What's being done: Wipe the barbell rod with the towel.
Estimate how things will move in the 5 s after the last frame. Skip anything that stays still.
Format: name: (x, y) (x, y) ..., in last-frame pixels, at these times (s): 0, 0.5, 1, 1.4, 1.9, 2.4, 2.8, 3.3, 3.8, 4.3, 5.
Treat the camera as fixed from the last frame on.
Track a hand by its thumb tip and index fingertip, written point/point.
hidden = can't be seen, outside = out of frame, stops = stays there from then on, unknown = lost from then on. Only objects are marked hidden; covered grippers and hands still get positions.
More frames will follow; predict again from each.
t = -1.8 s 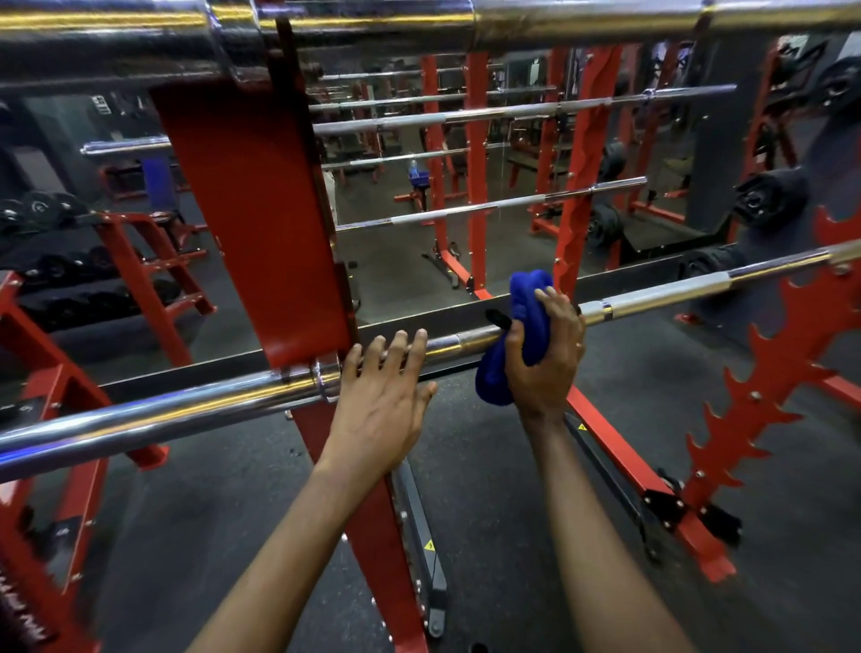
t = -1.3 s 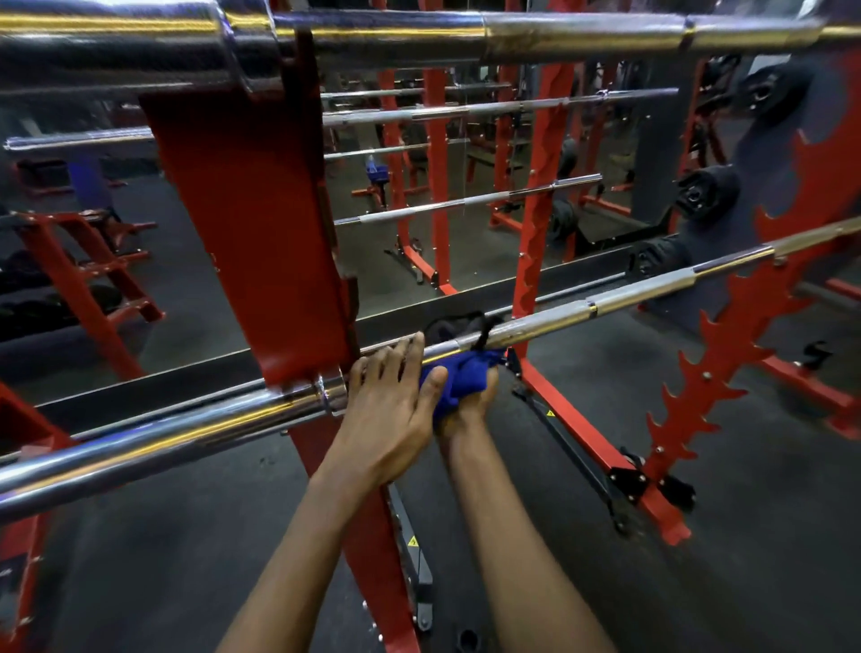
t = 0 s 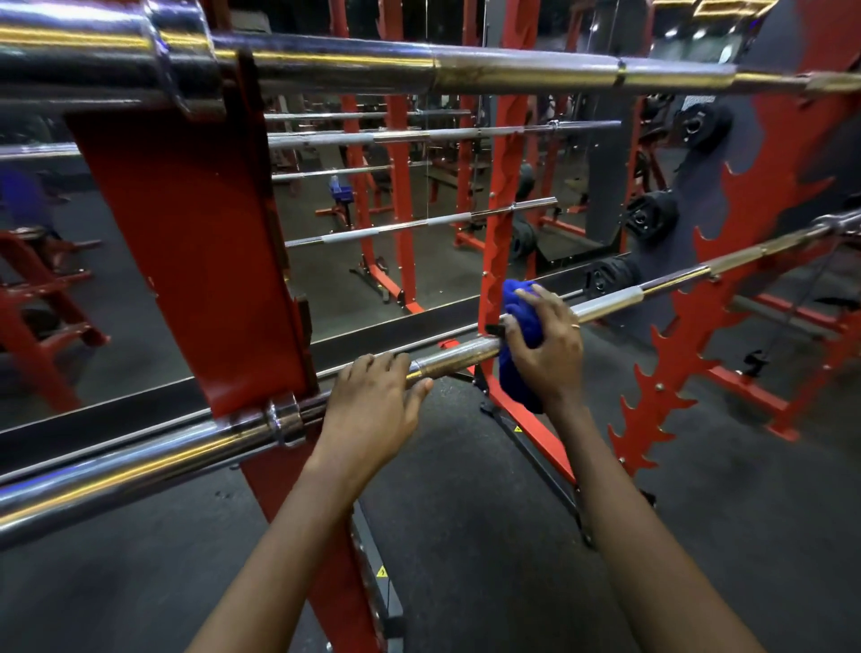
blue towel with black trim: (519, 342) (522, 344) (494, 353) (506, 359) (509, 337) (540, 327) (586, 314) (548, 347) (574, 333) (594, 316) (623, 296)
left hand: (425, 380)/(410, 357) (426, 370)/(422, 339) (428, 365)/(425, 340) (425, 368)/(422, 344) (436, 368)/(432, 337) (499, 354)/(483, 324) (530, 344)/(503, 322) (538, 332)/(514, 320) (541, 330)/(511, 328) (541, 332)/(511, 328) (575, 329)/(561, 301)
right hand: (508, 321)/(522, 295) (523, 329)/(556, 311) (525, 332)/(508, 339) (536, 338)/(513, 340) (485, 344)/(494, 313) (538, 316)/(538, 301) (586, 292)/(586, 280) (594, 320)/(553, 318) (615, 305)/(599, 310) (568, 284)/(581, 301) (622, 277)/(620, 281)

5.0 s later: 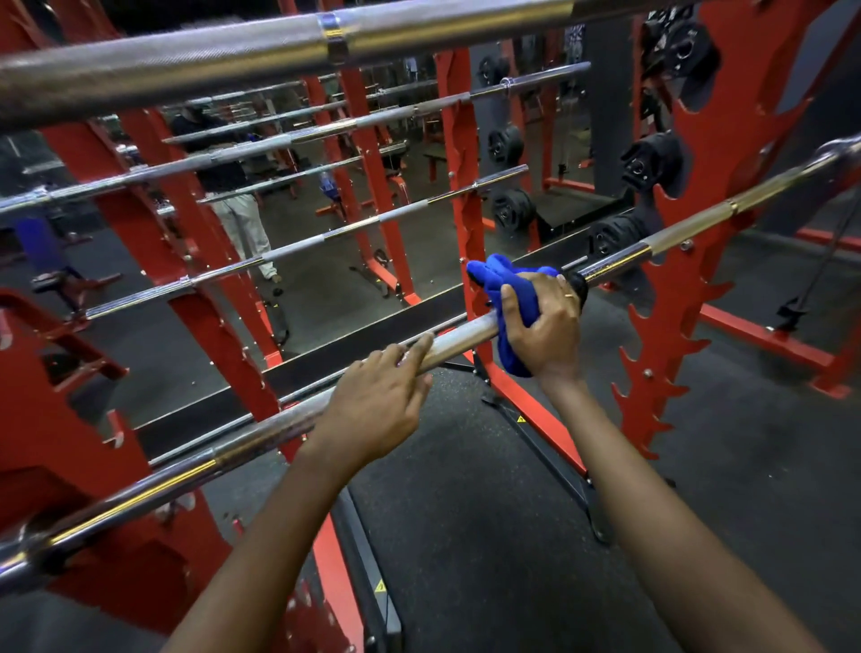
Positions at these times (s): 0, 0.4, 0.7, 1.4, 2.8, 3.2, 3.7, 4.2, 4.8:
blue towel with black trim: (517, 307) (554, 291) (544, 307) (523, 327) (592, 267) (615, 259) (597, 289) (612, 287) (590, 275)
left hand: (432, 369)/(429, 328) (442, 355)/(433, 327) (448, 347)/(440, 329) (461, 344)/(456, 315) (531, 308)/(513, 293) (527, 314)/(519, 290) (515, 317)/(520, 285) (523, 327)/(517, 289) (553, 307)/(530, 280)
right hand: (506, 286)/(516, 287) (542, 271)/(559, 268) (546, 282)/(569, 288) (521, 298)/(548, 297) (584, 249)/(589, 258) (615, 239)/(626, 234) (642, 254)/(608, 264) (608, 269)/(621, 266) (595, 251)/(598, 257)

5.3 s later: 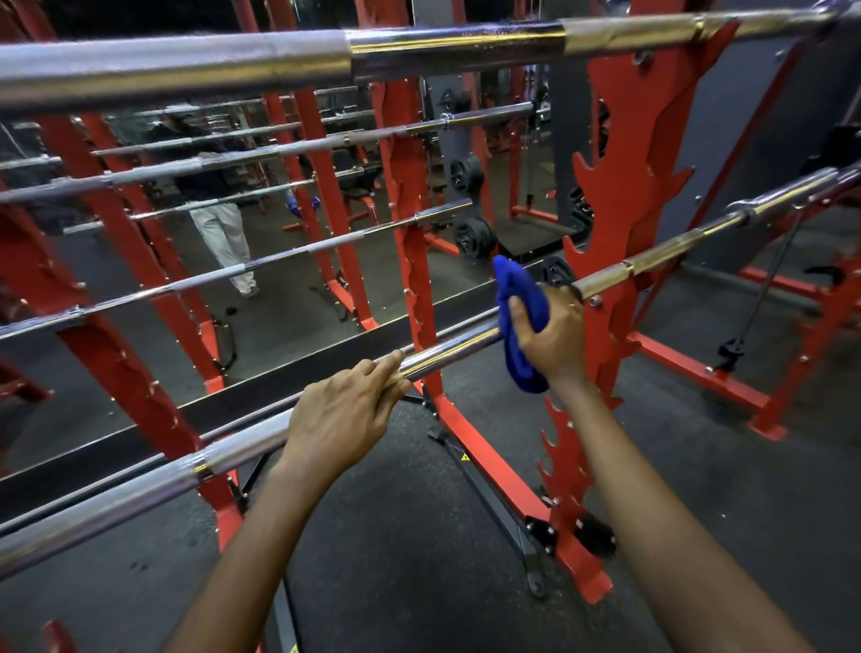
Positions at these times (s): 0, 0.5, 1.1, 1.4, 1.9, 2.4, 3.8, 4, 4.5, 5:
blue towel with black trim: (525, 320) (527, 317) (517, 339) (519, 341) (541, 309) (551, 314) (619, 276) (600, 296) (633, 293) (669, 276)
left hand: (405, 382)/(397, 351) (427, 357)/(417, 355) (435, 354)/(418, 357) (433, 362)/(435, 327) (454, 377)/(451, 331) (511, 333)/(496, 296) (518, 326)/(505, 296) (557, 314)/(547, 280) (557, 303)/(542, 275) (612, 284)/(598, 251)
right hand: (518, 293)/(526, 305) (522, 294)/(536, 288) (553, 315)/(532, 318) (529, 312)/(535, 305) (530, 281)/(542, 294) (539, 288)/(550, 296) (617, 250)/(624, 244) (595, 271)/(600, 263) (625, 256)/(634, 257) (649, 250)/(654, 241)

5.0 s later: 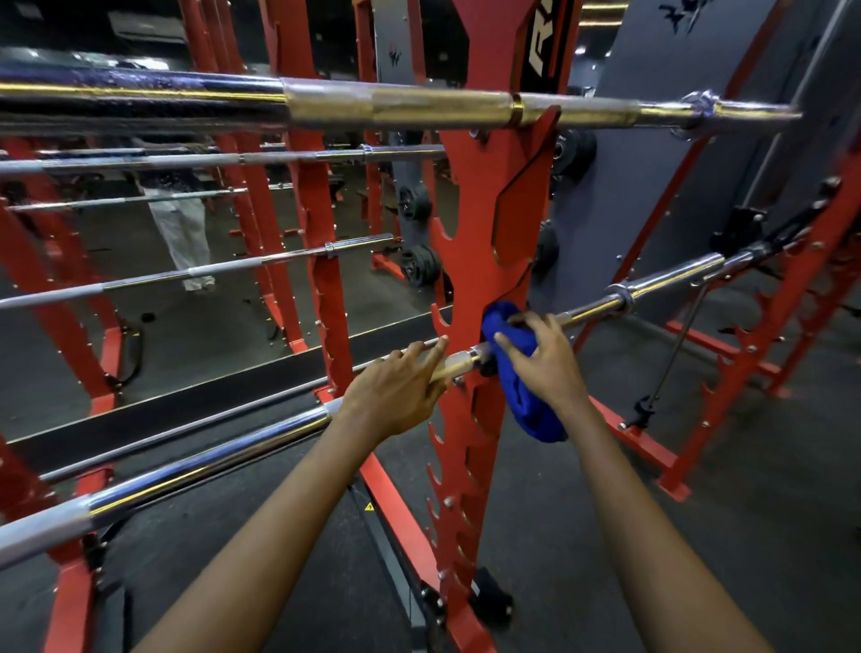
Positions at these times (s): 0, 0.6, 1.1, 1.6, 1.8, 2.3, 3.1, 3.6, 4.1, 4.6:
blue towel with black trim: (519, 369) (530, 349) (531, 346) (560, 329) (550, 332) (537, 358) (555, 329) (583, 325) (580, 325) (589, 317)
left hand: (448, 377)/(441, 334) (449, 377)/(449, 333) (439, 386)/(464, 343) (486, 364)/(466, 324) (482, 363)/(466, 329) (487, 363)/(463, 336) (477, 365)/(467, 337) (477, 371)/(469, 339) (477, 371)/(469, 337) (533, 374)/(520, 339)
right hand: (498, 338)/(509, 327) (524, 315)/(533, 311) (534, 323)/(540, 300) (565, 307)/(571, 293) (536, 329)/(558, 299) (565, 337)/(553, 333) (557, 309)/(573, 287) (580, 289)/(581, 279) (577, 295)/(577, 289) (604, 291)/(602, 287)

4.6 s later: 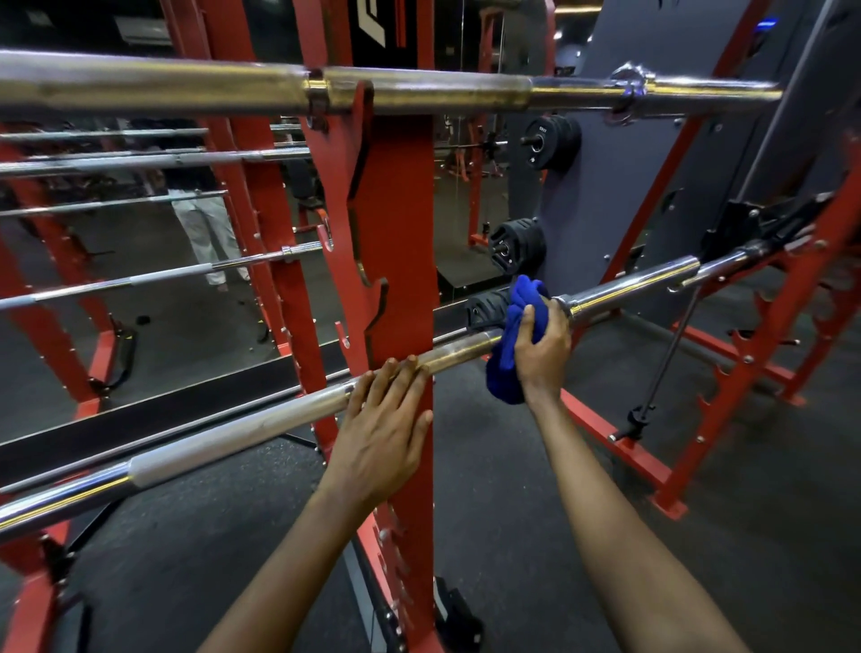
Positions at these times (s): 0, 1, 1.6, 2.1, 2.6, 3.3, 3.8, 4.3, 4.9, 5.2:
blue towel with black trim: (518, 337) (498, 361) (510, 341) (532, 330) (560, 324) (539, 352) (562, 348) (588, 323) (595, 312) (592, 315)
left hand: (424, 411)/(417, 367) (454, 395)/(453, 336) (470, 377)/(460, 327) (460, 373)/(465, 320) (515, 335)/(487, 341) (519, 333)/(491, 342) (524, 332)/(489, 338) (519, 335)/(525, 305) (540, 329)/(542, 297) (553, 317)/(546, 293)
right hand: (531, 307)/(535, 301) (535, 336)/(514, 330) (510, 316)/(515, 304) (540, 307)/(540, 295) (558, 294)/(558, 289) (577, 330)/(560, 317) (573, 313)/(574, 319) (588, 290)/(595, 284) (603, 295)/(602, 267) (582, 287)/(583, 276)

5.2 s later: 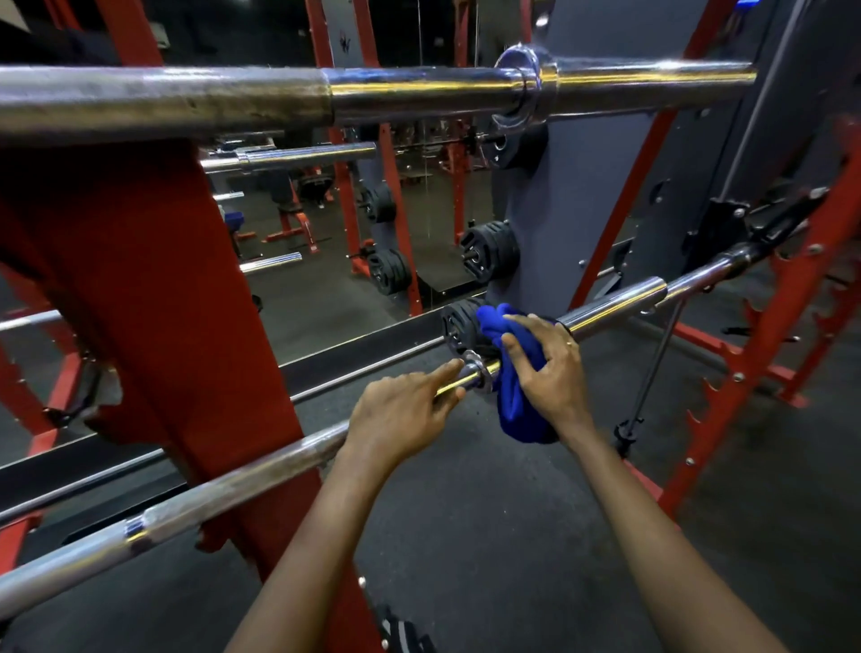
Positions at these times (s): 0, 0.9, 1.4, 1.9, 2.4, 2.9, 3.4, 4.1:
blue towel with black trim: (521, 372) (556, 346) (613, 316) (628, 310) (622, 311) (585, 335) (561, 351) (572, 344)
left hand: (464, 383)/(461, 346) (515, 370)/(496, 325) (511, 363)/(484, 347) (515, 360)/(484, 339) (479, 345)/(455, 387) (489, 335)/(444, 361) (475, 401)/(451, 365) (508, 386)/(478, 340)
right hand: (506, 338)/(509, 320) (558, 317)/(561, 304) (613, 295)/(611, 286) (632, 284)/(635, 274) (619, 286)/(619, 277) (575, 311)/(576, 296) (546, 330)/(547, 309) (575, 328)/(574, 304)

